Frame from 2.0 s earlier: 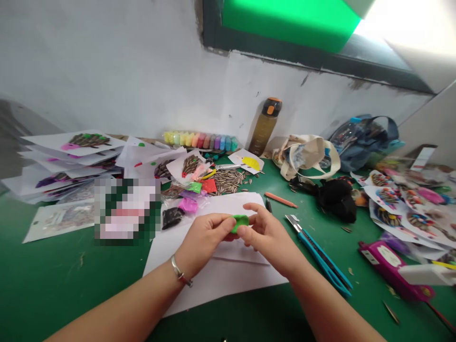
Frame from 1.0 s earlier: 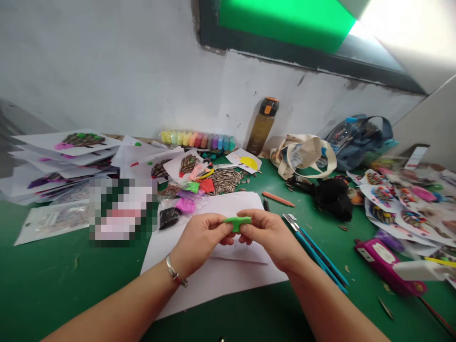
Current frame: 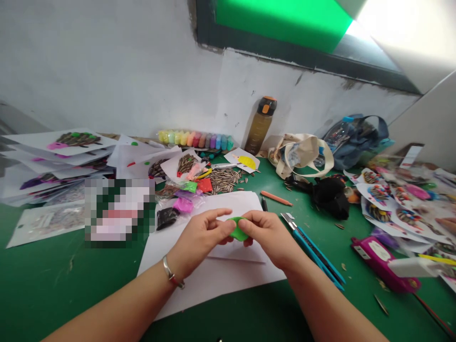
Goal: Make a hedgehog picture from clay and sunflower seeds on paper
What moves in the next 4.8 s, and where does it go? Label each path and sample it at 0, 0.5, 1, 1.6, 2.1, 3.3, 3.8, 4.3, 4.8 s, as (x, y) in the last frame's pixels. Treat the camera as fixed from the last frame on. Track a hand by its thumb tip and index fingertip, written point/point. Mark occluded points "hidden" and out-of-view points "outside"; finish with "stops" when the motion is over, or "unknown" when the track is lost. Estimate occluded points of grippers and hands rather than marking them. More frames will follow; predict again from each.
left hand: (237, 223)/(236, 213) (237, 222)/(234, 236) (234, 224)/(234, 234) (238, 232)/(236, 233) (237, 228)/(237, 233) (232, 227)/(231, 243) (235, 225)/(235, 223) (232, 221)/(232, 222) (233, 219)/(234, 218)
right hand: (238, 222)/(238, 231) (233, 229)/(237, 235) (233, 225)/(230, 224) (236, 227)/(236, 229) (238, 229)/(236, 229) (235, 226)/(232, 231) (240, 221)/(234, 223) (245, 220)/(242, 207) (246, 221)/(242, 216)

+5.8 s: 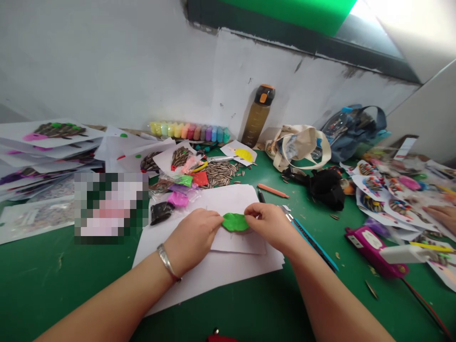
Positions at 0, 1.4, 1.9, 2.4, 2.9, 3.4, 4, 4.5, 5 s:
right hand: (250, 218)/(244, 222) (251, 221)/(245, 222) (253, 222)/(253, 224) (263, 216)/(252, 219) (271, 241)/(249, 230) (271, 237)/(251, 226) (266, 240)/(246, 232) (266, 241)/(248, 237) (267, 240)/(250, 240)

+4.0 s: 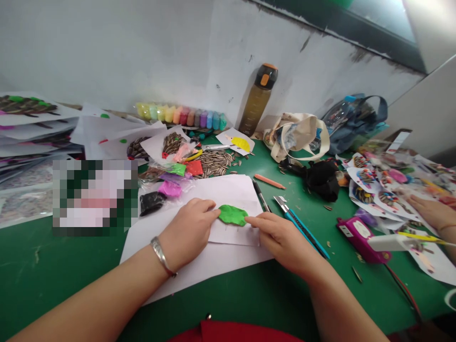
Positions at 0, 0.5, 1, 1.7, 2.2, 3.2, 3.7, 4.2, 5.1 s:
right hand: (261, 231)/(242, 223) (261, 232)/(243, 228) (262, 231)/(244, 231) (254, 235)/(234, 229) (247, 234)/(229, 228) (241, 231)/(224, 224) (235, 225)/(220, 222) (231, 224)/(218, 220) (239, 215)/(223, 207)

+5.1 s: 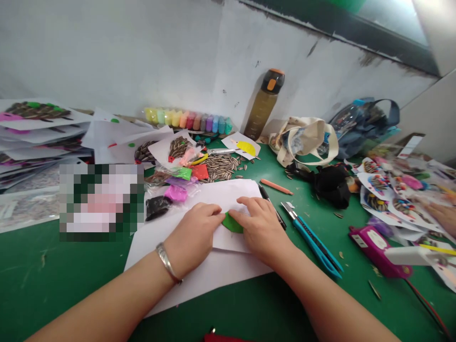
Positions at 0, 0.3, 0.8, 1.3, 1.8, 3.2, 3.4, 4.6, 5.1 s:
right hand: (246, 221)/(229, 213) (257, 220)/(237, 206) (262, 227)/(242, 219) (260, 227)/(240, 217) (261, 224)/(240, 210) (267, 228)/(248, 219) (271, 226)/(250, 219) (266, 222)/(245, 206) (254, 222)/(235, 208)

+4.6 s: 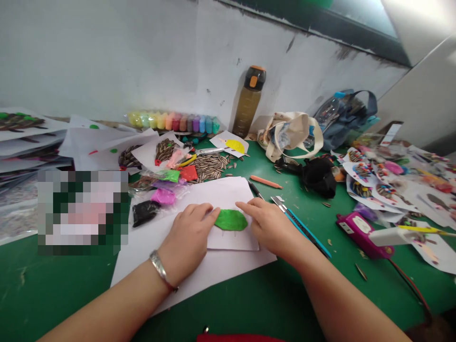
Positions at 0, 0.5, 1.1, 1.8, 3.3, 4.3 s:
left hand: (202, 226)/(220, 211) (200, 223)/(219, 210) (198, 223)/(216, 215) (196, 224)/(212, 221) (201, 227)/(215, 221) (199, 227)/(218, 215)
right hand: (255, 219)/(234, 205) (244, 219)/(225, 207) (236, 219)/(217, 213) (241, 220)/(217, 209) unknown

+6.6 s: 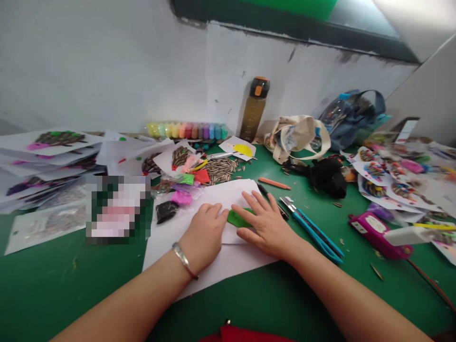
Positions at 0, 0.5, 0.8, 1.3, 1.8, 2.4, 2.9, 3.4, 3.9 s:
right hand: (237, 233)/(232, 208) (235, 238)/(230, 212) (236, 241)/(229, 215) (243, 249)/(234, 219) (252, 240)/(242, 215) (248, 238)/(240, 211) (259, 246)/(248, 220) (257, 242)/(248, 219) (258, 232)/(253, 213)

